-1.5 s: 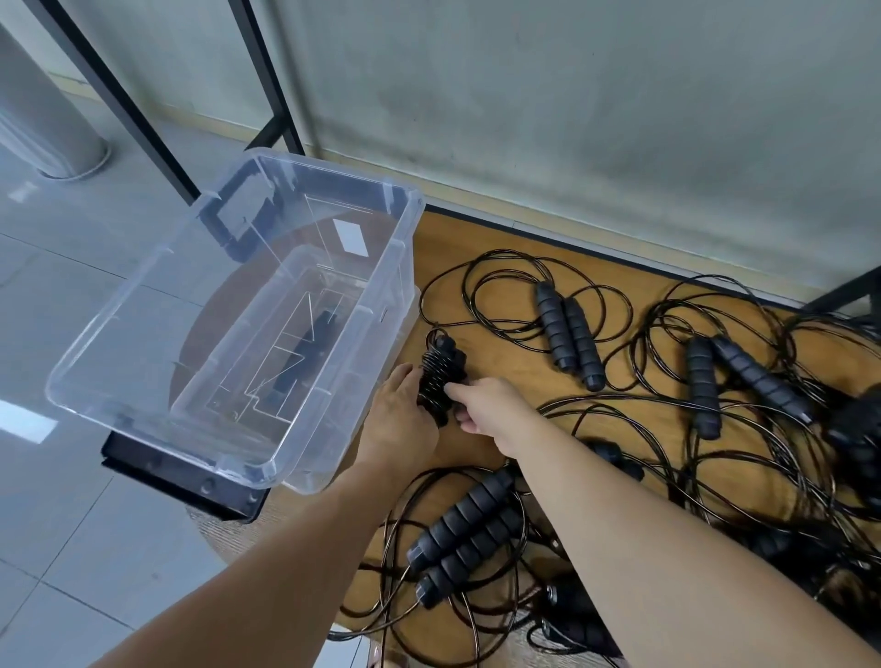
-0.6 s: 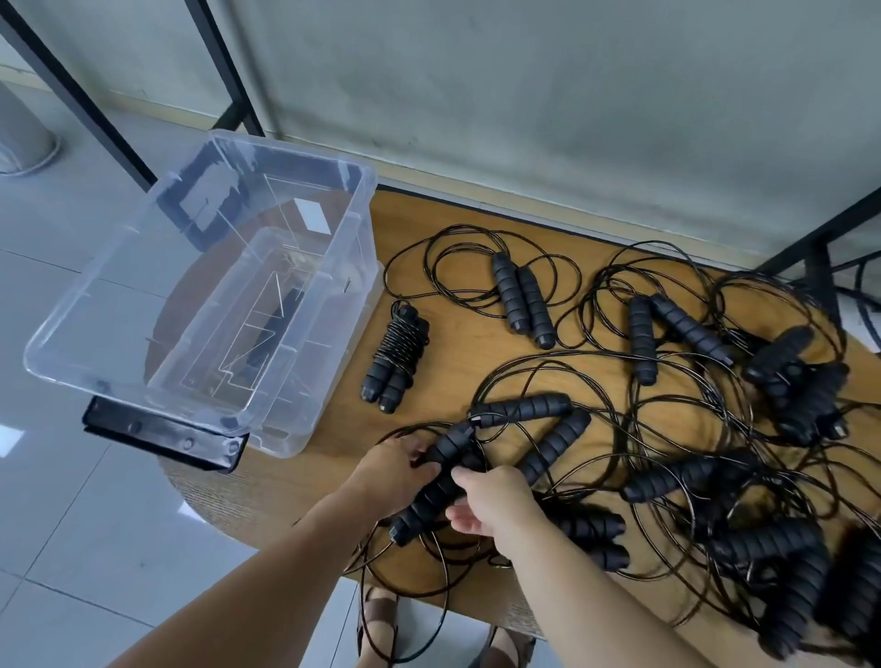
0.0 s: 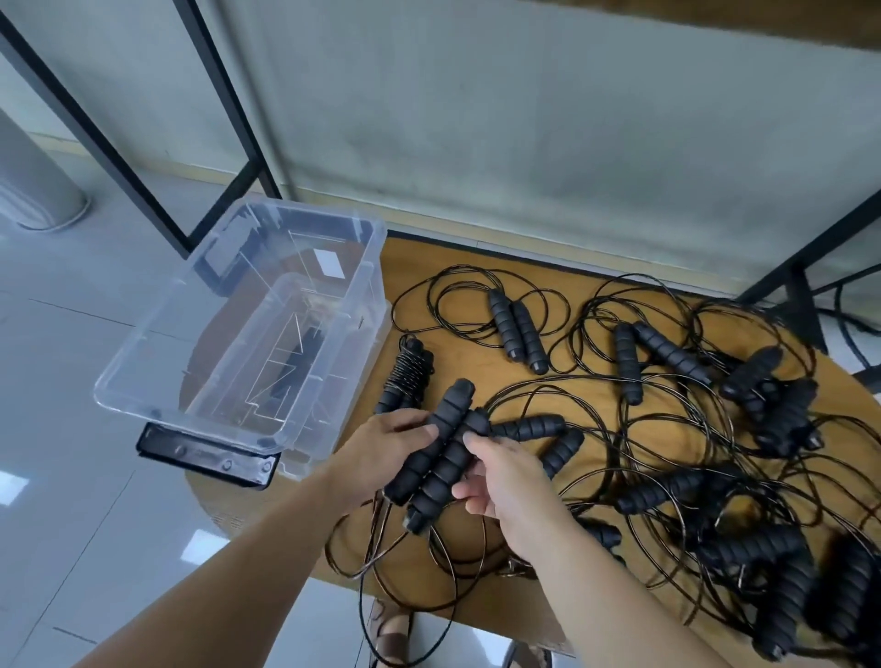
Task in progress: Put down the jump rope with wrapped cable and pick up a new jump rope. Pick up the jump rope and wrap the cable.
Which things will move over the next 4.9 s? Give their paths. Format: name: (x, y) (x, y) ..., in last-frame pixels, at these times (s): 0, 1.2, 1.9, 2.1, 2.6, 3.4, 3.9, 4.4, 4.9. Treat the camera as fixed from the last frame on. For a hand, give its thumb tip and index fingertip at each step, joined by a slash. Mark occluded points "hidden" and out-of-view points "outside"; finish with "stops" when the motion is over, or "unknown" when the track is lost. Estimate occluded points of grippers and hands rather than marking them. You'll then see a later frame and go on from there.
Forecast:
black jump rope with foam handles: (438, 457) (811, 176) (713, 231) (704, 242) (732, 268) (704, 351) (720, 404) (607, 229) (667, 220)
left hand: (438, 425)/(446, 424) (767, 78)/(745, 150) (672, 159)/(720, 211) (675, 174)/(718, 230) (743, 183)/(772, 264) (712, 287)/(752, 346) (793, 305)/(788, 442) (710, 120)/(694, 252) (704, 132)/(767, 219)
right hand: (465, 435)/(462, 447) outside (743, 266)/(748, 255) (740, 266)/(763, 258) (737, 318)/(701, 315) (746, 328)/(682, 365) outside (708, 266)/(653, 327) (715, 238)/(638, 348)

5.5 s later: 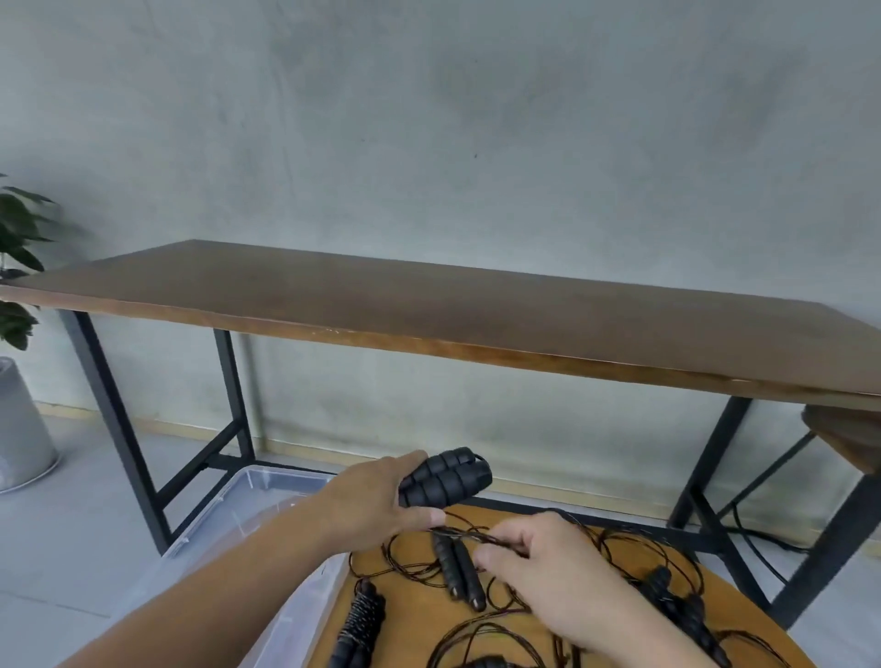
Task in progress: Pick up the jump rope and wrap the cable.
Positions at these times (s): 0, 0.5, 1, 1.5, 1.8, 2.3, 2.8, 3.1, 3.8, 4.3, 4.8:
black jump rope with foam handles: (435, 482) (467, 530) (480, 481) (464, 457) (460, 480) (478, 514) (490, 462) (467, 455) (472, 521) (484, 495) (461, 466)
left hand: (445, 511)/(430, 453) (466, 573)/(442, 517) (479, 536)/(473, 399) (441, 483)/(438, 452) (426, 489)/(430, 458) (455, 507)/(466, 466) (474, 504)/(472, 457) (459, 487)/(464, 416) (446, 513)/(472, 475) (503, 538)/(487, 479) (459, 485)/(472, 426)
right hand: (474, 538)/(477, 568) (437, 481)/(444, 476) (470, 465)/(447, 459) (446, 500)/(430, 525) (438, 522)/(449, 567) (460, 483)/(474, 483) (480, 446)/(476, 453) (455, 489)/(441, 515) (455, 482)/(465, 478) (495, 471)/(471, 462) (452, 491)/(451, 543)

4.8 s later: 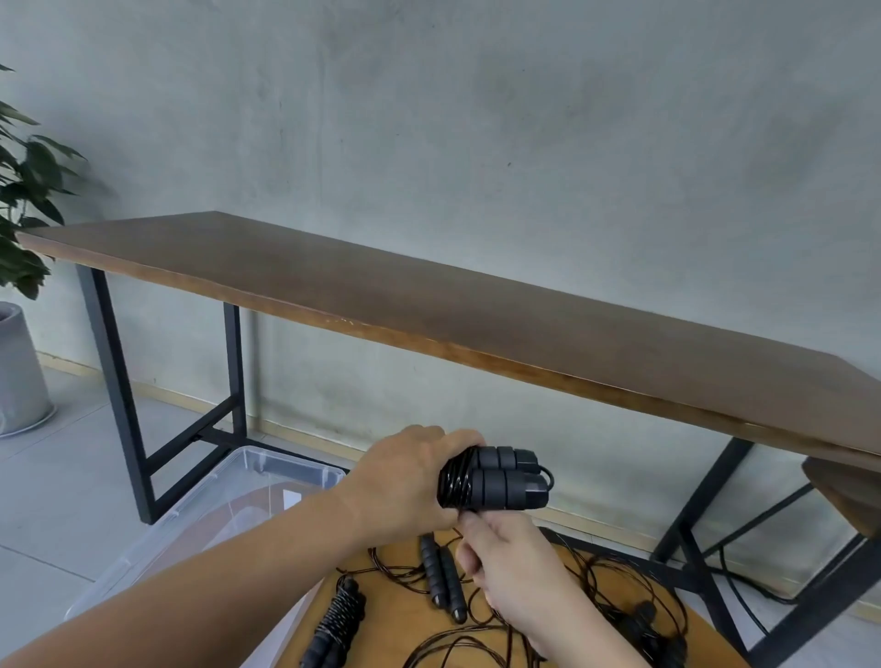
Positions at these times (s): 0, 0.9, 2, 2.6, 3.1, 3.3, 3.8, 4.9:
black jump rope with foam handles: (475, 479) (502, 539) (472, 474) (481, 503) (494, 526) (494, 506) (478, 463) (465, 528)
left hand: (469, 498)/(490, 440) (515, 588)/(512, 498) (486, 504)/(484, 428) (492, 525)/(501, 451) (476, 554)/(490, 493) (477, 542)/(493, 478) (480, 500)/(472, 446) (441, 543)/(463, 515)
right hand: (463, 505)/(458, 558) (495, 514)/(510, 499) (483, 519)/(459, 550) (488, 514)/(491, 521) (501, 481)/(508, 474) (508, 461)/(504, 474) (490, 485)/(459, 503) (487, 501)/(492, 497)

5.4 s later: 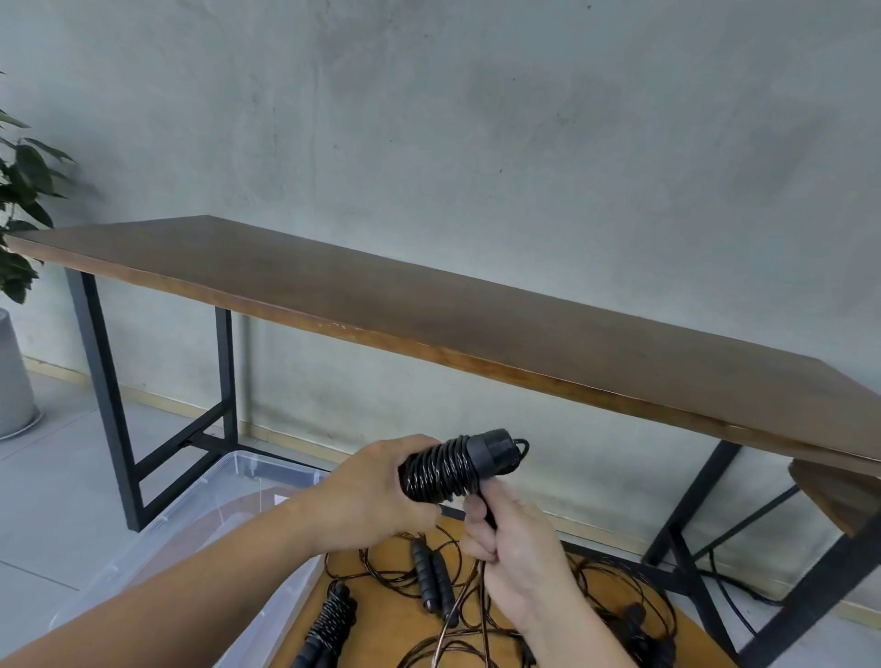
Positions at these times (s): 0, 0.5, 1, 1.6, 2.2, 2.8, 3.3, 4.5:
black jump rope with foam handles: (447, 470) (452, 486) (448, 514) (451, 561) (446, 489) (451, 482) (447, 479) (432, 514)
left hand: (441, 514)/(458, 471) (437, 503)/(450, 452) (430, 515)/(447, 468) (425, 574)/(464, 542) (444, 538)/(462, 513) (456, 529)/(460, 495) (491, 493)/(483, 443) (456, 462)/(454, 486)
right hand: (474, 476)/(458, 486) (467, 510)/(450, 548) (492, 547)/(497, 560) (481, 529)/(486, 524) (485, 463)/(470, 471) (487, 480)/(477, 502) (478, 468)/(461, 501) (478, 504)/(478, 467)

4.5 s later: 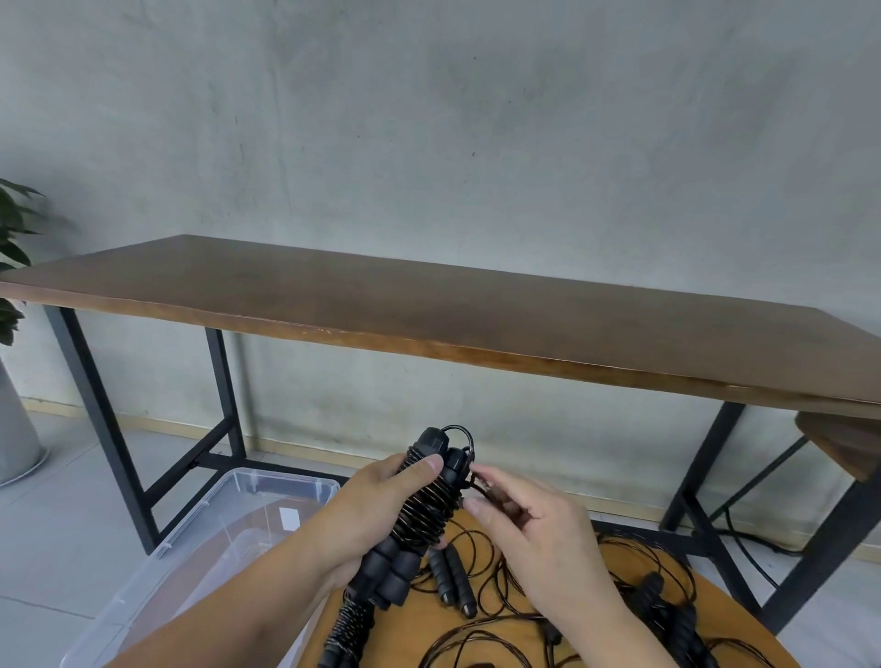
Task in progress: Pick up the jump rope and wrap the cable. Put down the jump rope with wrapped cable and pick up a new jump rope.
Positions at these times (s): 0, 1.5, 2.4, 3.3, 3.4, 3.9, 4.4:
black jump rope with foam handles: (421, 515) (435, 500) (428, 455) (408, 532) (402, 552) (393, 637) (386, 658)
left hand: (442, 459)/(445, 482) (469, 457)/(466, 456) (461, 451)/(441, 422) (387, 511)/(402, 479) (382, 536)/(398, 501) (370, 630)/(390, 591) (370, 653)/(389, 617)
right hand: (466, 500)/(460, 462) (480, 468)/(504, 405) (483, 449)/(475, 442) (426, 489)/(418, 501) (420, 508)/(411, 518) (400, 612)/(404, 616) (389, 644)/(397, 643)

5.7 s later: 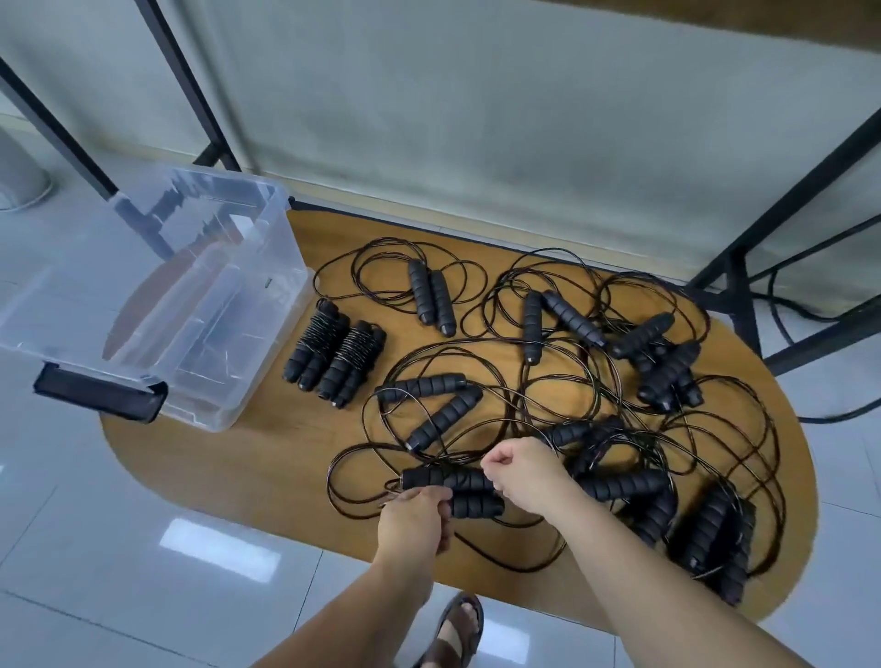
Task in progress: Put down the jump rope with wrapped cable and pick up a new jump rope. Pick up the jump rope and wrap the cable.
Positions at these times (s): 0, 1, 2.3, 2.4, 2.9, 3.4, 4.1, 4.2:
black jump rope with foam handles: (454, 492) (447, 489) (461, 335) (460, 301) (330, 101) (329, 20) outside outside
left hand: (448, 498)/(453, 506) (436, 498)/(434, 518) (489, 348)/(421, 316) (482, 306)/(420, 338) (383, 36)/(267, 167) (356, 142)/(305, 98) (328, 18)/outside (289, 14)/outside
right hand: (487, 461)/(478, 469) (452, 476)/(437, 455) (466, 314)/(410, 354) (461, 269)/(411, 320) outside/(355, 74) outside outside/(372, 0) outside

